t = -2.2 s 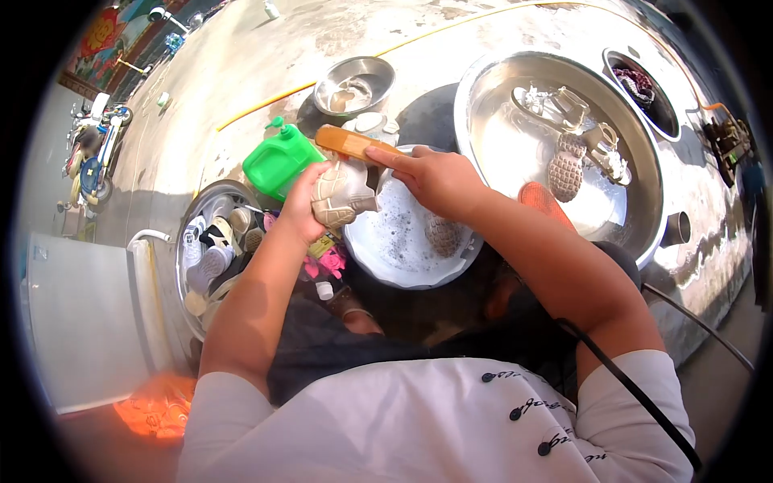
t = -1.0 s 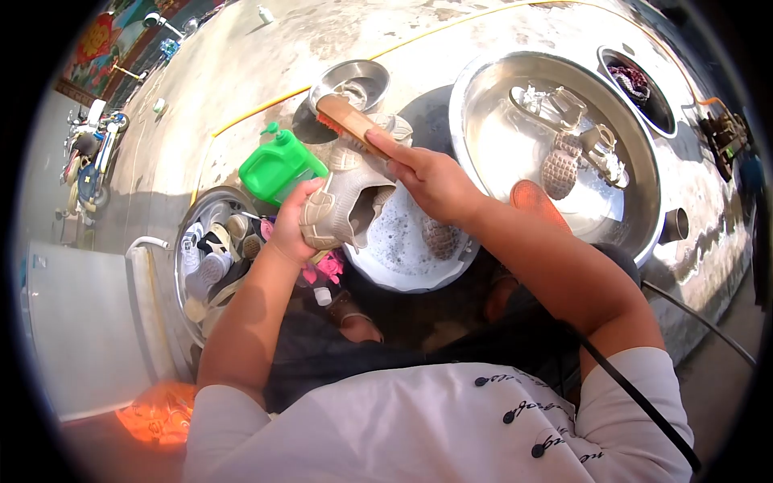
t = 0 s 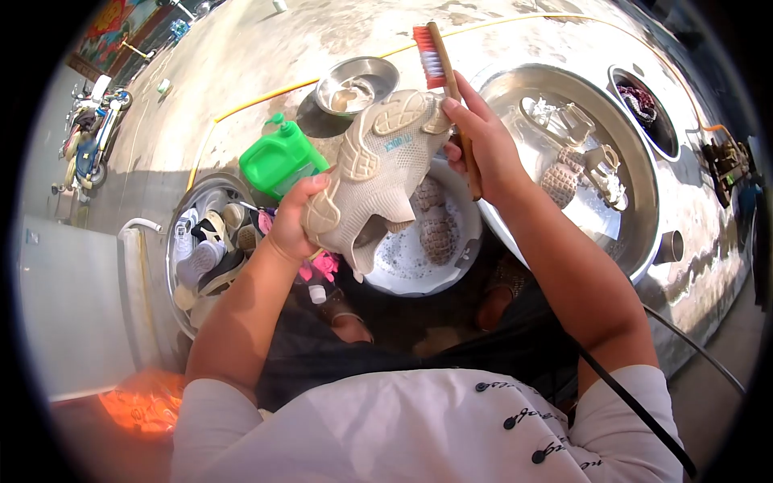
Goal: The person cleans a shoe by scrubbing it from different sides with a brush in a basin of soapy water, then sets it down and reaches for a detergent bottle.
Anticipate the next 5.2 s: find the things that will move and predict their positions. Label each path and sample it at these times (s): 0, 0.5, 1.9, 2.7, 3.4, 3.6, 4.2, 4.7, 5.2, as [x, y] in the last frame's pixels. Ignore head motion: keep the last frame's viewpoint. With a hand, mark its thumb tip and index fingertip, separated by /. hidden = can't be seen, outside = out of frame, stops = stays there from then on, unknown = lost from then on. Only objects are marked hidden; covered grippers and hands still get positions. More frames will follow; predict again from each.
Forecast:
beige knit sneaker: [374, 171] [379, 176] [402, 145] [387, 157] [365, 146] [336, 144] [365, 153] [355, 145] [356, 150]
wooden scrub brush with red and white bristles: [451, 103] [453, 99] [471, 105] [439, 95] [429, 96] [373, 120] [365, 164] [353, 166] [368, 149]
right hand: [447, 103]/[449, 83] [432, 121]/[457, 77] [439, 120]/[472, 93] [413, 127]/[446, 80] [421, 109]/[438, 80] [397, 159]/[380, 119] [374, 192]/[357, 159] [369, 194]/[352, 161] [379, 180]/[363, 147]

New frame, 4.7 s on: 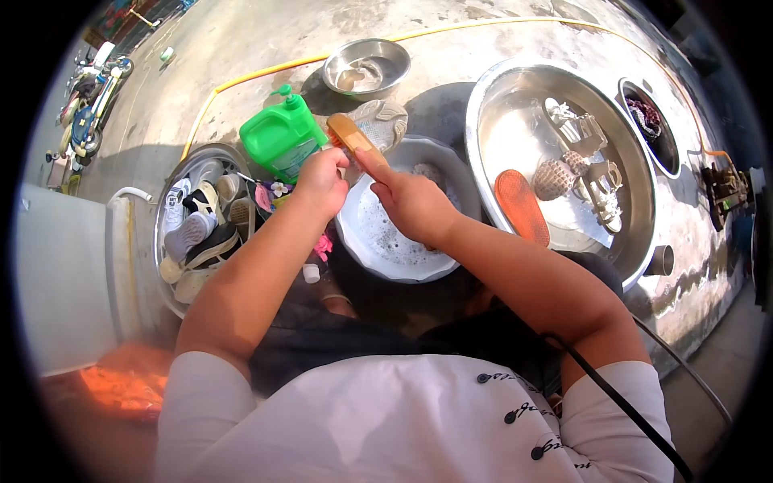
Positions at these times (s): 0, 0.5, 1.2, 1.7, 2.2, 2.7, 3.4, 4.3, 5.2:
beige knit sneaker: [370, 133] [371, 138] [385, 135] [396, 138] [366, 145] [363, 148] [369, 142] [364, 134] [365, 163]
wooden scrub brush with red and white bristles: [367, 157] [385, 141] [365, 147] [369, 142] [403, 130] [404, 123] [371, 134] [450, 69] [401, 127]
left hand: [353, 161]/[348, 147] [354, 162]/[351, 141] [358, 166]/[359, 144] [365, 173]/[370, 140] [362, 171]/[369, 141] [361, 168]/[368, 142] [354, 164]/[359, 139] [339, 146]/[342, 134] [382, 157]/[383, 153]
right hand: [382, 189]/[367, 152] [393, 175]/[380, 138] [379, 180]/[365, 142] [380, 181]/[368, 142] [400, 153]/[391, 117] [407, 146]/[398, 107] [387, 167]/[371, 130] [433, 97]/[448, 53] [410, 157]/[395, 120]

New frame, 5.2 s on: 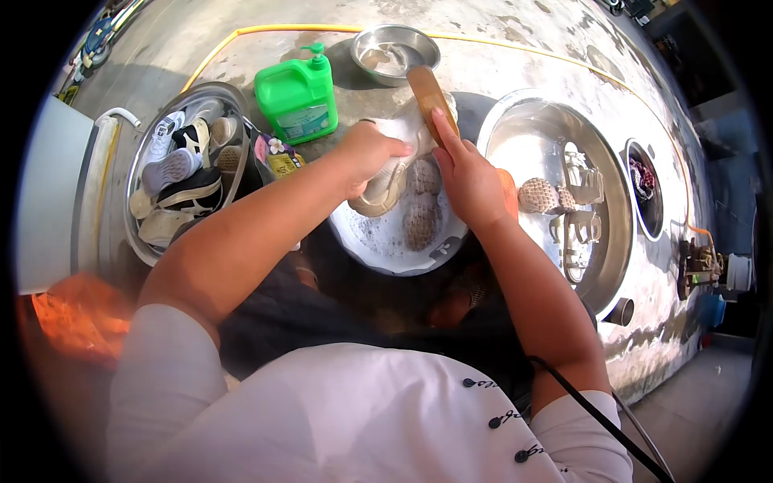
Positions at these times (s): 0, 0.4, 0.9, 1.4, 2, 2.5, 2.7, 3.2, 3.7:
beige knit sneaker: [399, 147] [396, 156] [398, 151] [403, 151] [389, 154] [366, 144] [356, 119] [153, 105] [172, 138]
wooden scrub brush with red and white bristles: [440, 123] [452, 115] [442, 117] [434, 121] [427, 124] [425, 122] [482, 105] [473, 106] [511, 122]
left hand: [412, 146]/[410, 142] [403, 148]/[406, 146] [398, 146]/[401, 142] [396, 149]/[400, 144] [393, 151]/[394, 144] [372, 151]/[366, 142] [355, 126]/[353, 117] [191, 96]/[193, 102] [284, 89]/[287, 73]
right hand: [437, 155]/[437, 114] [449, 131]/[455, 97] [444, 144]/[441, 109] [435, 153]/[432, 119] [431, 151]/[431, 113] [436, 148]/[433, 119] [488, 118]/[484, 93] [482, 113]/[479, 95] [519, 120]/[517, 102]

